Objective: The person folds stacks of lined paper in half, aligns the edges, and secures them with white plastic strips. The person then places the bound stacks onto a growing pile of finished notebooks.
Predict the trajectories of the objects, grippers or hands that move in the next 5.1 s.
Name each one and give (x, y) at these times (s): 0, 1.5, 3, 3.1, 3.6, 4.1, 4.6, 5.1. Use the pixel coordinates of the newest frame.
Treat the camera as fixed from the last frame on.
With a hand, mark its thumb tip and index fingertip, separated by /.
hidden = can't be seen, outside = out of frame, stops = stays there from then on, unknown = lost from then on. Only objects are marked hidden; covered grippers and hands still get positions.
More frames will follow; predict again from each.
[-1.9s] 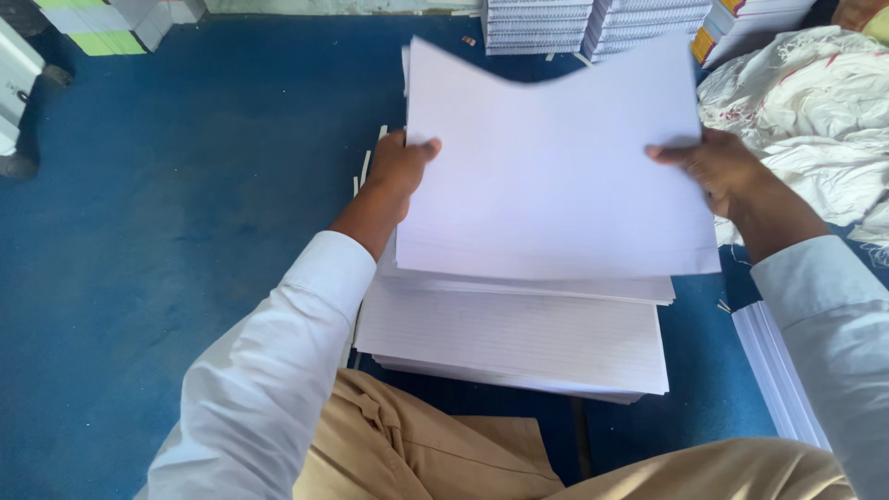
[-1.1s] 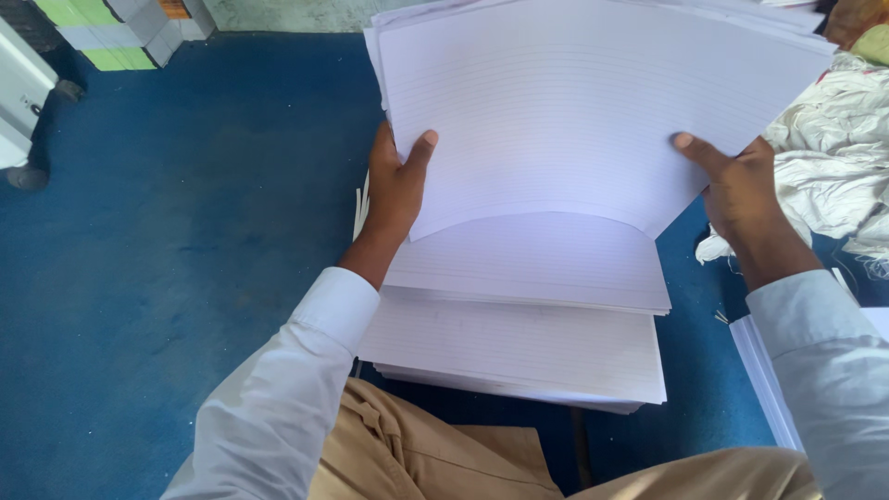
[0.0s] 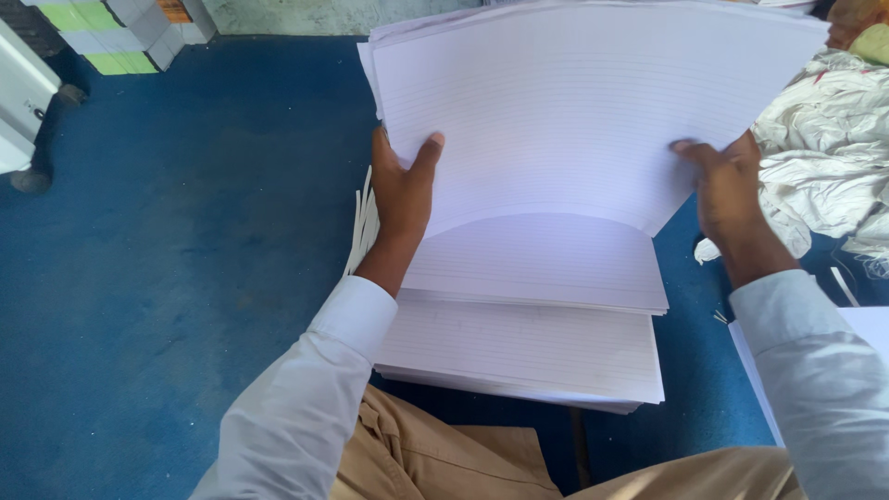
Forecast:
sheaf of lined paper: (569, 114) (562, 104) (548, 246) (548, 248) (561, 247) (576, 244) (579, 236) (582, 235)
left hand: (438, 134)/(414, 118) (427, 169)/(414, 157) (512, 303)/(495, 297) (520, 307)/(500, 303) (471, 279)/(473, 284) (453, 207)/(458, 237) (511, 189)/(489, 201) (515, 192)/(495, 190)
right hand: (680, 145)/(690, 118) (659, 165)/(666, 149) (671, 251)/(673, 287) (666, 261)/(649, 302) (645, 267)/(643, 270) (658, 243)/(656, 240) (656, 219)/(657, 233) (649, 220)/(659, 221)

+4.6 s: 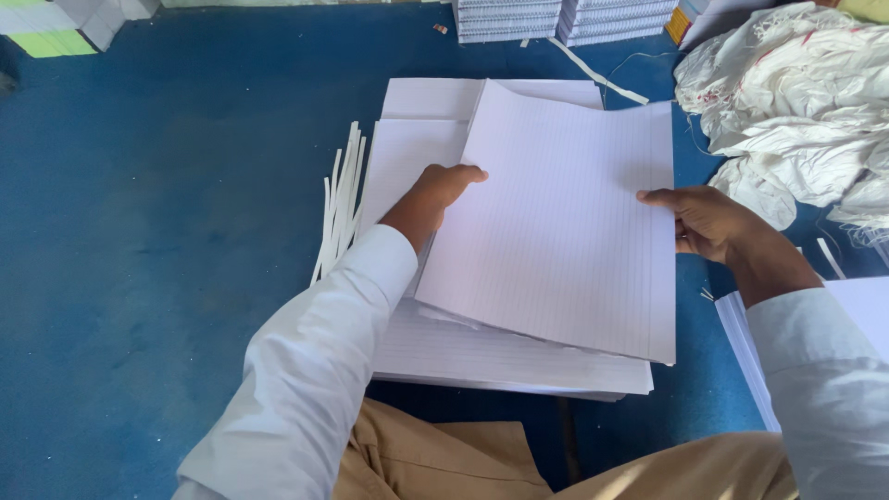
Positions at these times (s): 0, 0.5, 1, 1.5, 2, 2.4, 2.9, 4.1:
sheaf of lined paper: (558, 219) (562, 218) (551, 102) (538, 61) (534, 59) (538, 63) (547, 91) (517, 198)
left hand: (484, 173)/(462, 185) (489, 175)/(468, 173) (460, 103)/(444, 93) (442, 95)/(409, 75) (436, 100)/(409, 88) (436, 105)/(411, 89) (446, 43)/(428, 21) (607, 264)/(601, 274)
right hand: (638, 198)/(639, 212) (631, 199)/(642, 199) (642, 101)/(653, 76) (625, 87)/(658, 40) (620, 102)/(636, 67) (621, 109)/(636, 78) (622, 128)/(639, 138) (579, 233)/(566, 243)

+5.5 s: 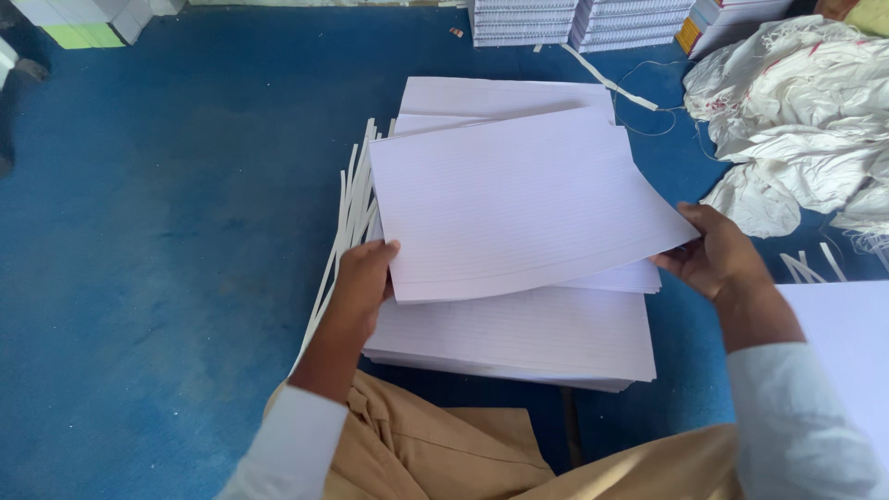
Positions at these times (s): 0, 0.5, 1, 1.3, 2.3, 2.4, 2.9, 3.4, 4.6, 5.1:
sheaf of lined paper: (517, 206) (515, 201) (512, 197) (512, 195) (527, 141) (536, 94) (556, 94) (562, 83) (552, 106) (529, 188)
left hand: (391, 243)/(407, 246) (384, 207)/(386, 204) (400, 174)/(379, 183) (406, 147)/(390, 154) (416, 94)/(410, 83) (416, 65)/(406, 48) (417, 115)/(389, 87) (419, 129)/(382, 112) (418, 110)/(394, 108) (418, 173)/(389, 164)
right hand: (688, 204)/(670, 217) (652, 221)/(658, 220) (635, 162)/(635, 181) (626, 136)/(619, 157) (634, 104)/(641, 92) (656, 76)/(662, 54) (680, 105)/(698, 84) (690, 119)/(702, 96) (672, 142)/(671, 131) (633, 195)/(635, 191)

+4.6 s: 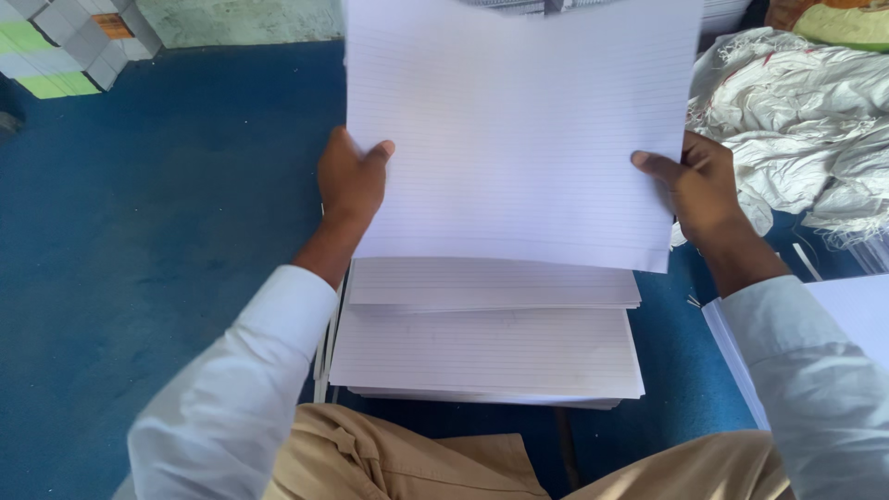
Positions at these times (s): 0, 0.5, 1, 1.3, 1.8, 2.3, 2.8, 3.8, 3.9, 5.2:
sheaf of lined paper: (514, 136) (500, 214) (500, 218) (514, 229) (511, 241) stops
white plastic strip: hidden hidden hidden hidden hidden hidden hidden (345, 275) (345, 273) (295, 235)
left hand: (389, 143)/(366, 142) (395, 202)/(367, 194) (397, 205)/(368, 202) (409, 216)/(379, 215) (409, 235)/(387, 235) (394, 210)/(357, 224) (307, 288)/(301, 291) (319, 329)/(316, 322) (320, 327)/(317, 319) (293, 222)/(301, 233)
right hand: (636, 160)/(635, 150) (607, 211)/(610, 207) (600, 214)/(604, 210) (618, 220)/(622, 217) (614, 242)/(631, 241) (618, 241)/(661, 215) (528, 246)/(540, 224) (481, 259)/(501, 262) stops

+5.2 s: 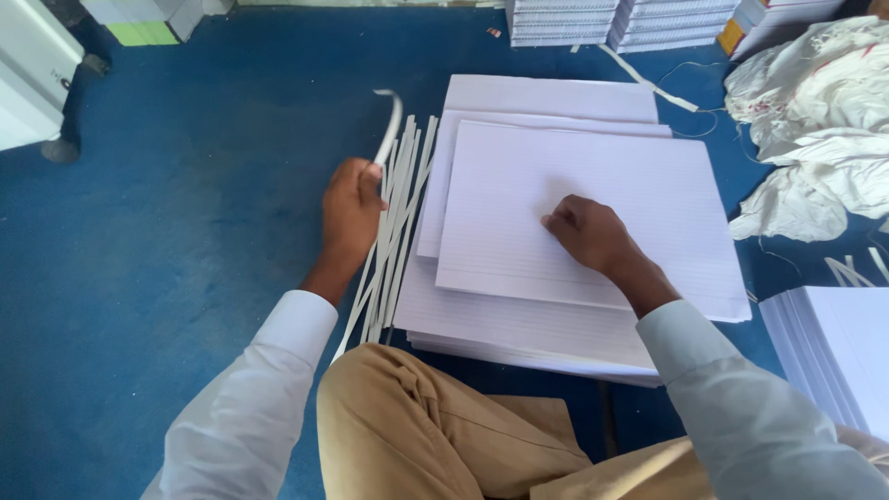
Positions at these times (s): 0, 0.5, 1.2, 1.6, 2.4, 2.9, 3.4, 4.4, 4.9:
white plastic strip: (372, 178) (612, 138) outside outside outside outside stops
left hand: (373, 164)/(377, 177) (584, 146)/(586, 159) (777, 229)/(764, 239) (846, 287)/(840, 288) (883, 242)/outside outside outside outside outside
right hand: (547, 217)/(561, 224) (682, 107)/(637, 128) outside outside outside outside outside outside outside

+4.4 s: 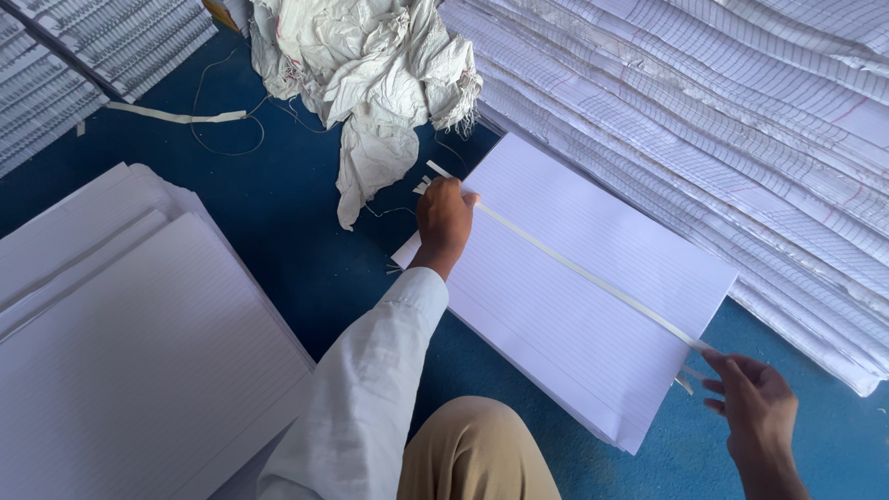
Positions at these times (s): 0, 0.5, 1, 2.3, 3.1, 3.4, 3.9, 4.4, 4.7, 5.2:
sheaf of lined paper: (118, 382) (118, 382) (118, 382) (118, 382) (118, 382) (143, 377) (140, 376) (139, 387) (134, 391) (168, 364)
white plastic strip: (586, 274) (583, 273) (582, 274) (556, 286) stops
left hand: (474, 196)/(460, 192) (473, 198)/(456, 193) (474, 197)/(456, 194) (392, 177)/(371, 169) (151, 330)/(159, 308) (213, 411)/(238, 399) (269, 446)/(337, 408) outside outside outside
right hand: (717, 354)/(726, 364) (674, 334)/(702, 371) (674, 329)/(689, 371) (745, 292)/(742, 342) (346, 301)/(370, 304) (301, 336)/(336, 337) (296, 326)/(306, 329) (294, 330)/(302, 330) (302, 341)/(310, 338) (266, 283)/(290, 297)

